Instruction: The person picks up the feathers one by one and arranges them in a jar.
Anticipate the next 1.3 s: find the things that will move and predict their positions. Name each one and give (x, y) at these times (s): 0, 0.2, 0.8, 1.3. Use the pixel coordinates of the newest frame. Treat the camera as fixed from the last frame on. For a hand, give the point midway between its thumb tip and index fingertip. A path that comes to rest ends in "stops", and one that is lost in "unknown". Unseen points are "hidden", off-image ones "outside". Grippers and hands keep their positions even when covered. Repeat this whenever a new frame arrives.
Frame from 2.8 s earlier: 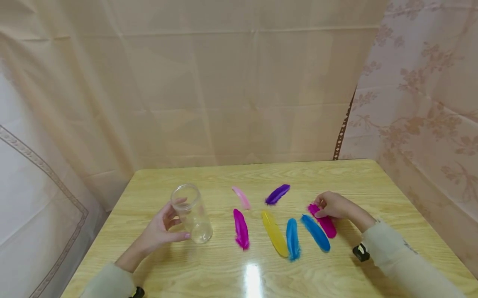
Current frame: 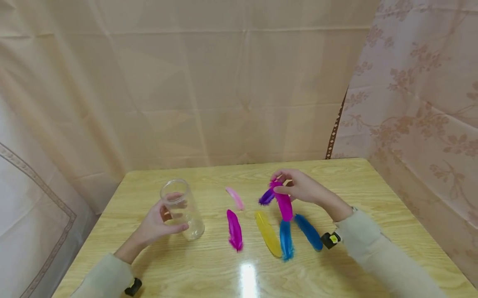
magenta feather: (283, 200) (275, 198) (231, 175) (187, 166)
right hand: (274, 186) (266, 185) (226, 160) (187, 150)

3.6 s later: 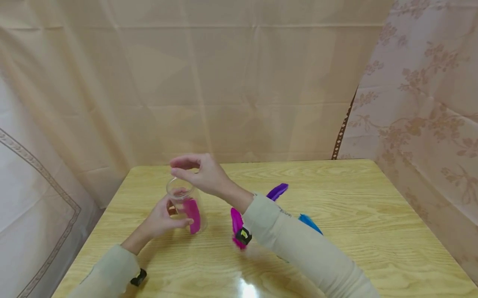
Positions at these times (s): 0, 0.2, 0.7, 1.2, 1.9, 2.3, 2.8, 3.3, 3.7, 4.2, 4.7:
blue feather: (311, 224) (311, 224) (311, 224) (311, 224) (311, 224) (318, 234) (317, 232) (317, 233) (320, 234) (314, 222) (296, 208)
right hand: (172, 169) (182, 163) (237, 160) (282, 188) (306, 220) (307, 224) (306, 226) (306, 228) (305, 225) (299, 214) (288, 199)

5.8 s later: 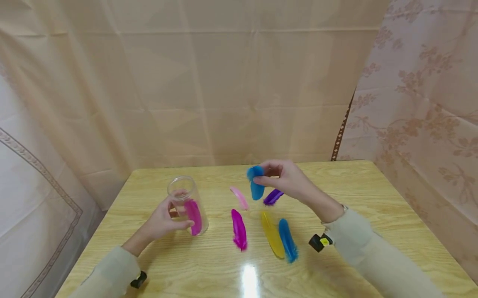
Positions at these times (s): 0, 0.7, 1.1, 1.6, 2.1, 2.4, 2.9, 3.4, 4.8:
blue feather: (256, 182) (223, 171) (204, 167) (185, 166) (180, 173) (180, 174) (196, 214) stops
right hand: (255, 179) (222, 164) (202, 160) (184, 159) (178, 167) (178, 169) (177, 170) (178, 169) (252, 184)

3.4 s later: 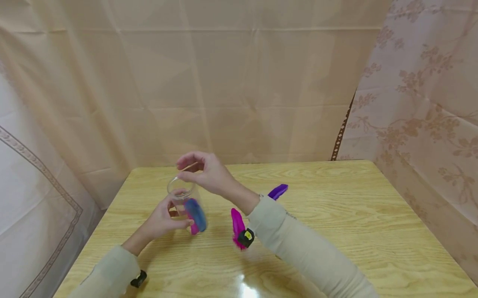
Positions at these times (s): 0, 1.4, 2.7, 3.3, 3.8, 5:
blue feather: (290, 247) (290, 247) (290, 247) (290, 237) (293, 240) (290, 236)
right hand: (179, 171) (253, 185) (283, 223) (283, 225) (284, 221) (285, 219)

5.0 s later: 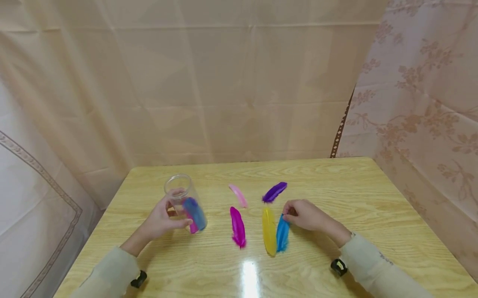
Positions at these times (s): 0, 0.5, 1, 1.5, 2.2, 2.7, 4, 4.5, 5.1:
blue feather: (283, 233) (283, 229) (285, 221) (282, 218) (269, 212) (258, 212) (236, 201) (229, 201) (221, 199)
right hand: (284, 217) (281, 209) (280, 202) (276, 198) (261, 193) (250, 191) (228, 178) (223, 178) (212, 179)

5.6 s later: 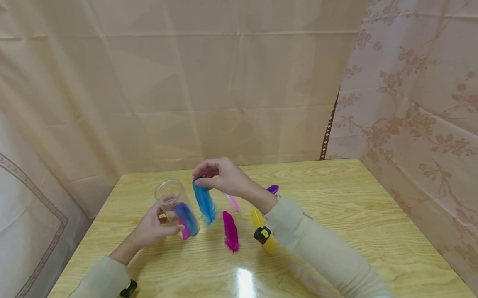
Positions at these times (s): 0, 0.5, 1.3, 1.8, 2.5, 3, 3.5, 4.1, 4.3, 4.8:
blue feather: (203, 199) (197, 198) (184, 185) (174, 174) (169, 174) (171, 187) (173, 193) (184, 220) stops
right hand: (196, 181) (189, 180) (177, 164) (170, 151) (164, 154) (162, 168) (161, 173) (162, 176) (162, 176) (166, 173)

